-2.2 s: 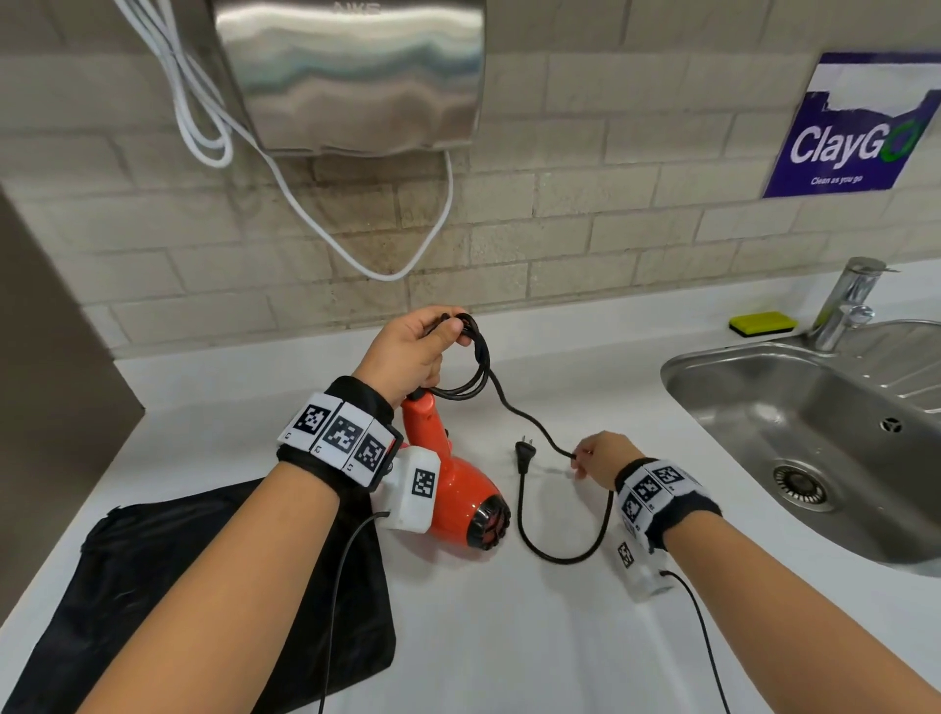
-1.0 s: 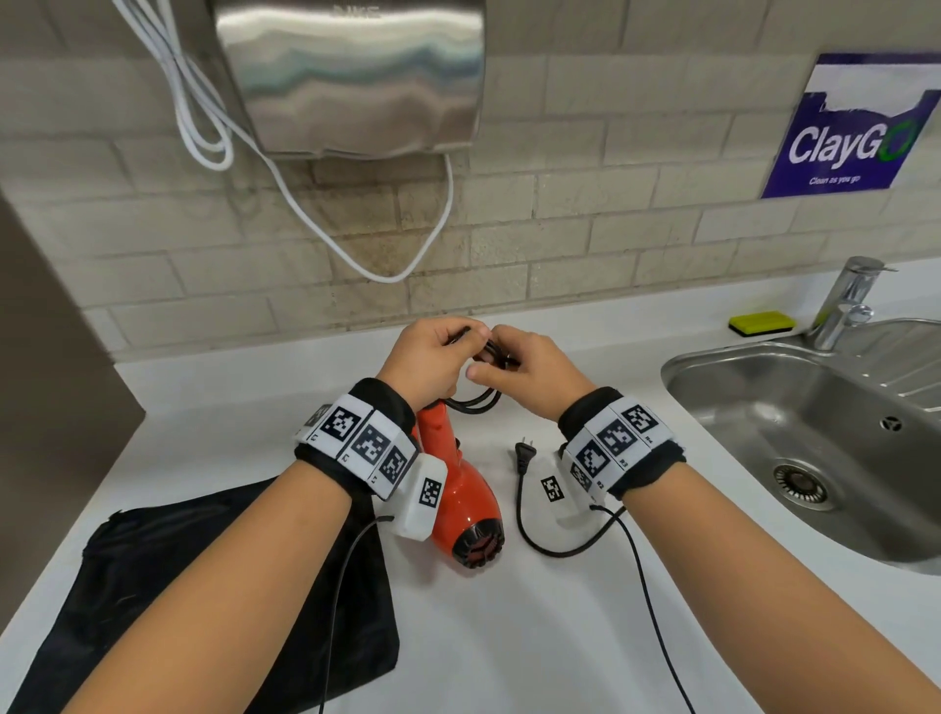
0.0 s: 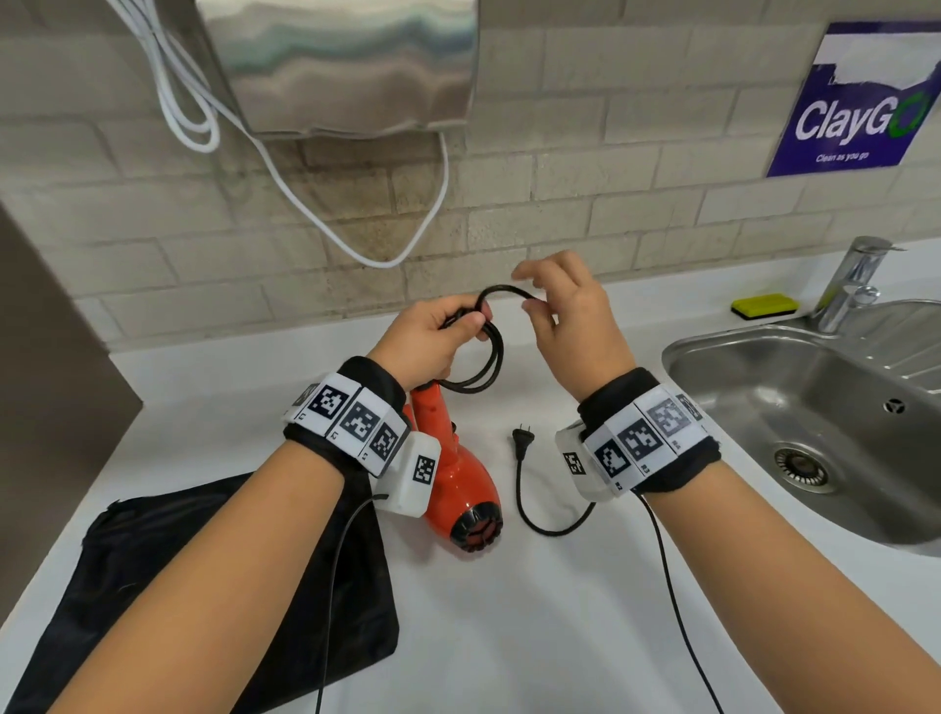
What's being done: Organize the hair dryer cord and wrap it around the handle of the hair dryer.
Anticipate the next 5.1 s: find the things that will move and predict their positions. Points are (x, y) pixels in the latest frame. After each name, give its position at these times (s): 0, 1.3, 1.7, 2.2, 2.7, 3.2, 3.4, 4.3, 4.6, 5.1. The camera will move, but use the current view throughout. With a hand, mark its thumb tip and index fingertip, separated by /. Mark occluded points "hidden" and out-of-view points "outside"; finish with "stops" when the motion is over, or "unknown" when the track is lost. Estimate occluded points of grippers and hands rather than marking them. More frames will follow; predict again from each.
left hand: (474, 312)/(491, 315) (472, 298)/(489, 300) (481, 304)/(499, 302) (495, 317)/(513, 302) (453, 314)/(473, 311) (455, 309)/(472, 304) (471, 311)/(488, 304) (460, 316)/(480, 318) (439, 302)/(460, 309) (462, 301)/(484, 312)
right hand: (526, 301)/(514, 282) (513, 352)/(504, 351) (491, 353)/(499, 322) (490, 337)/(475, 320) (500, 408)/(496, 407) (488, 372)/(493, 375) (470, 350)/(493, 346) (518, 368)/(499, 368) (582, 450)/(584, 451) (469, 389)/(451, 392)

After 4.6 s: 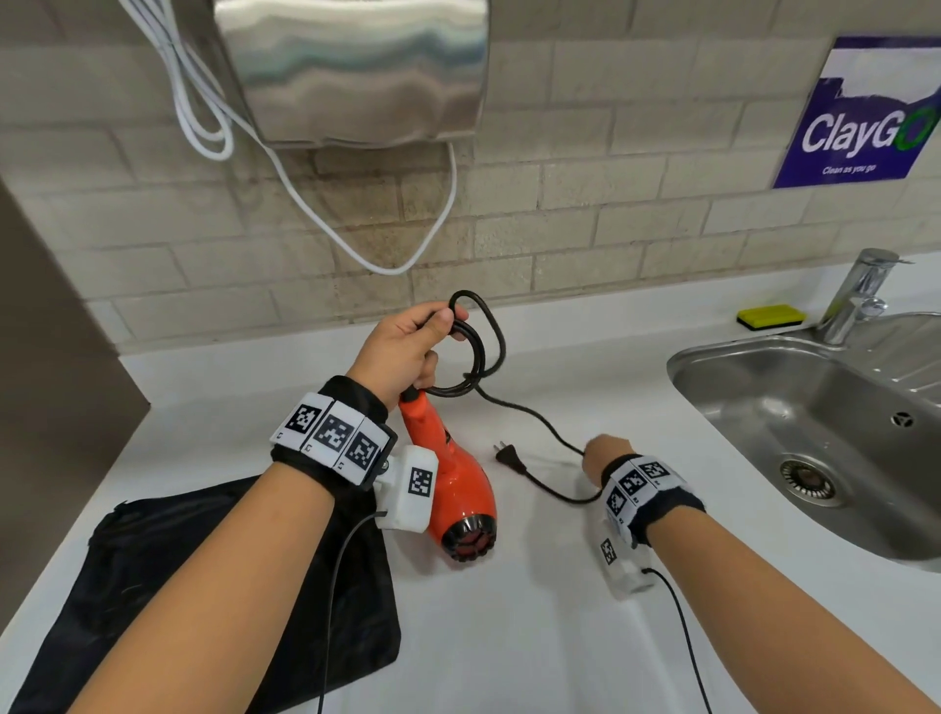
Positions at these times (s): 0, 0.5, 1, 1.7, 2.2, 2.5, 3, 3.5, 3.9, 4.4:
orange hair dryer with black cord: (456, 483) (463, 485) (462, 485) (460, 488) (457, 485) (440, 483) (428, 489) (425, 488) (441, 485) (427, 486)
left hand: (446, 311)/(467, 317) (469, 309)/(490, 320) (468, 323)/(488, 318) (480, 325)/(500, 336) (473, 330)/(487, 334) (448, 335)/(464, 340) (453, 343)/(462, 355) (418, 323)/(418, 353) (428, 324)/(442, 333) (430, 317)/(443, 322)
right hand: (586, 459)/(588, 460) (474, 397)/(456, 399) (524, 386)/(498, 377) (473, 357)/(496, 328) (465, 356)/(471, 360) (494, 338)/(487, 360) (471, 317)/(469, 328) (519, 428)/(510, 424) (527, 494)/(531, 481) (453, 419)/(454, 406)

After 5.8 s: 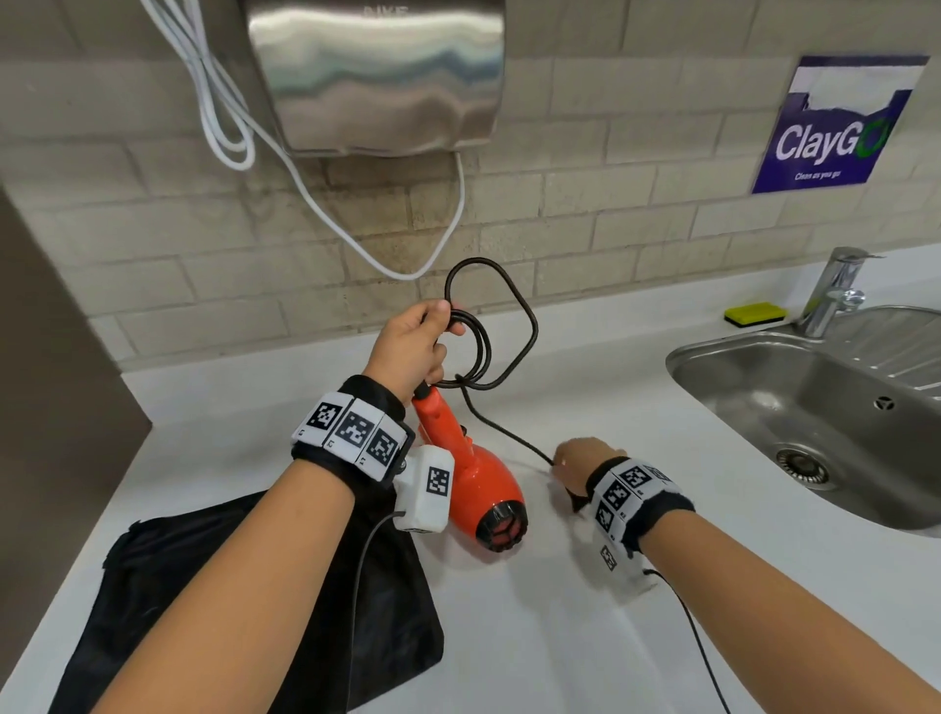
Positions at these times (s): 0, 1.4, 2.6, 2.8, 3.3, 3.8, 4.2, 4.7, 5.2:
orange hair dryer with black cord: (475, 476) (472, 478) (473, 483) (466, 477) (458, 485) (467, 484) (468, 486) (476, 493) (481, 492)
left hand: (442, 303)/(459, 315) (466, 313)/(482, 324) (493, 338)/(505, 341) (445, 317)/(458, 319) (445, 315)/(458, 323) (463, 321)/(482, 332) (475, 325)/(492, 336) (491, 325)/(507, 331) (502, 331)/(523, 329)
right hand: (556, 471)/(558, 470) (497, 306)/(492, 314) (506, 294)/(496, 315) (506, 344)/(494, 355) (530, 400)/(518, 410) (534, 491)/(528, 479) (550, 426)/(530, 420) (505, 382)/(516, 389) (501, 364)/(485, 342)

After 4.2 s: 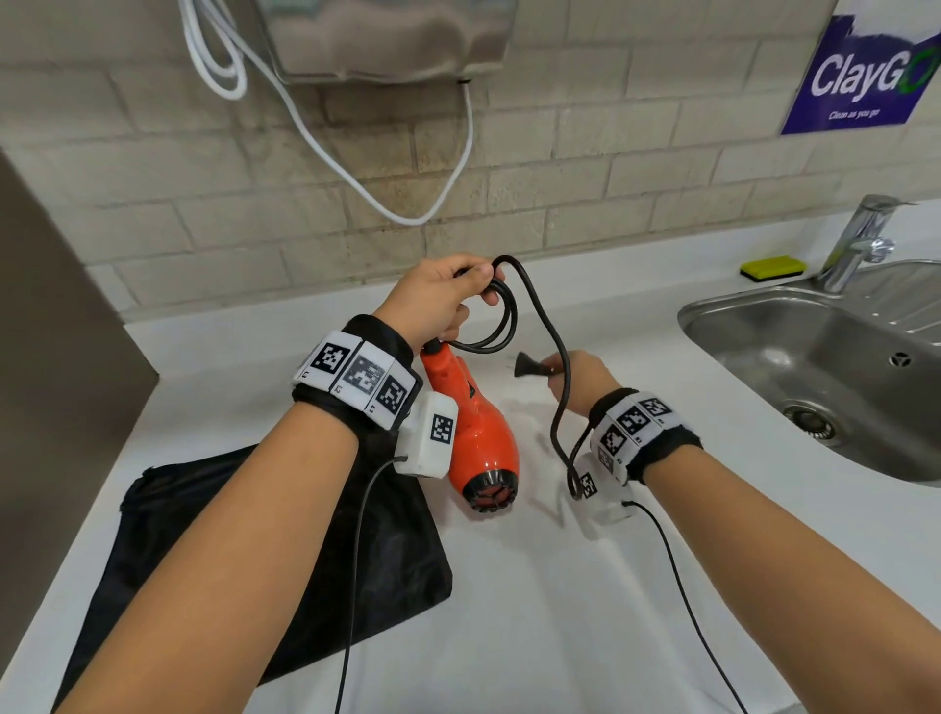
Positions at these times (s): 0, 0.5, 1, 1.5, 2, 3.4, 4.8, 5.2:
left hand: (484, 267)/(503, 279) (501, 267)/(519, 273) (513, 273)/(536, 271) (458, 258)/(482, 267) (474, 259)/(497, 271) (488, 266)/(496, 275) (482, 272)/(494, 279) (482, 267)/(496, 270)
right hand: (559, 376)/(538, 371) (515, 328)/(527, 335) (511, 309)/(495, 286) (583, 426)/(578, 430) (496, 349)/(491, 360) (507, 307)/(506, 338) (583, 372)/(577, 367) (530, 310)/(560, 283)

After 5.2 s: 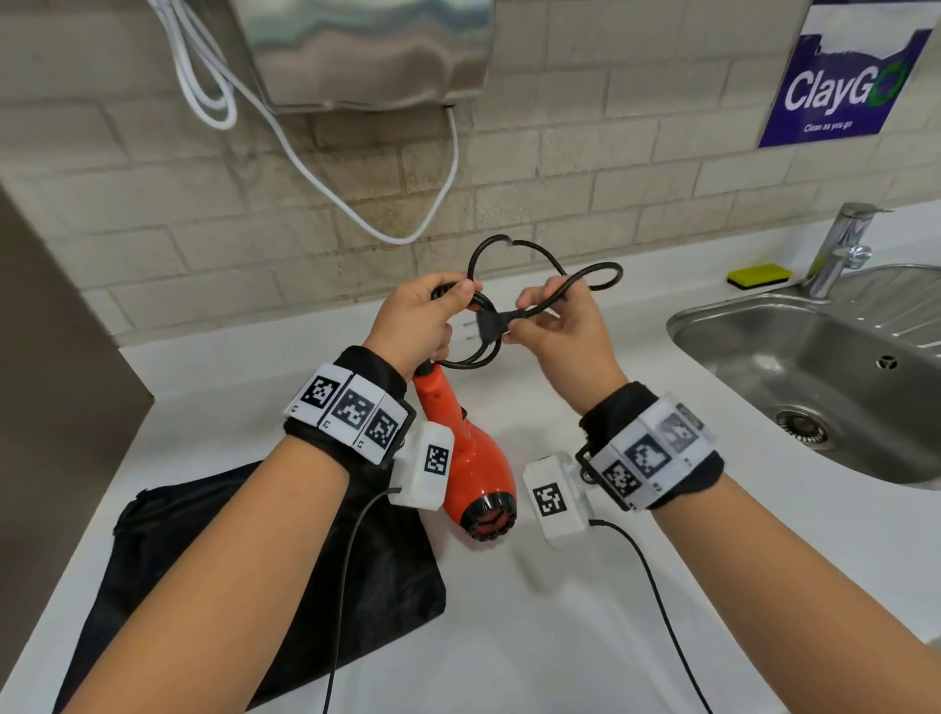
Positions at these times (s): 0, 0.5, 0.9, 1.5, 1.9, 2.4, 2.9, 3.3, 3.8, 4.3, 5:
left hand: (466, 284)/(479, 288) (470, 281)/(484, 285) (444, 281)/(463, 285) (481, 292)/(498, 279) (467, 278)/(486, 282) (485, 293)/(504, 293) (470, 293)/(477, 297) (487, 314)/(497, 303) (465, 296)/(477, 305) (459, 290)/(474, 296) (495, 307)/(504, 299)
right hand: (514, 325)/(541, 299) (487, 346)/(488, 360) (558, 420)/(557, 427) (485, 333)/(485, 316) (487, 285)/(492, 298) (477, 328)/(481, 345) (505, 320)/(495, 334) (498, 266)/(485, 276) (522, 443)/(528, 407) (547, 393)/(544, 380) (477, 326)/(495, 295)

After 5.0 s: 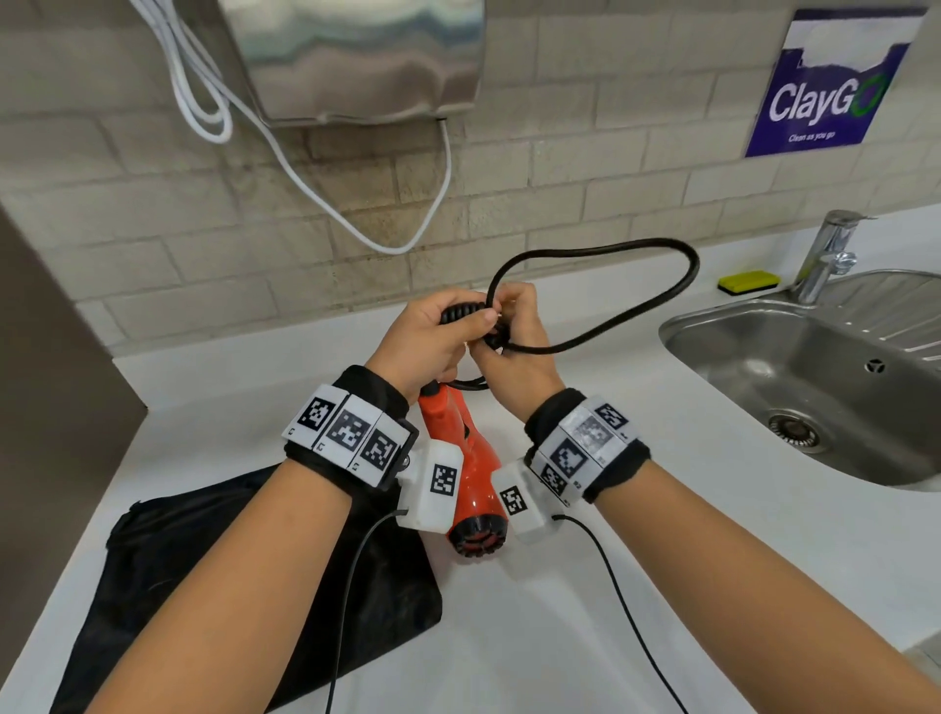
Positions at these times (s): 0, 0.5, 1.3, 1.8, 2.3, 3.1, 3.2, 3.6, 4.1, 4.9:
left hand: (489, 316)/(497, 308) (442, 284)/(456, 304) (474, 292)/(486, 302) (461, 298)/(466, 302) (477, 319)/(485, 308) (462, 308)/(465, 307) (463, 306)/(467, 305) (465, 297)/(470, 295) (491, 318)/(497, 304) (473, 296)/(480, 295)
right hand: (471, 335)/(488, 304) (567, 449)/(562, 442) (468, 326)/(491, 322) (486, 331)/(491, 362) (497, 286)/(494, 301) (549, 455)/(537, 451) (550, 451)/(536, 448) (506, 331)/(511, 314) (473, 339)/(483, 325) (528, 318)/(508, 317)

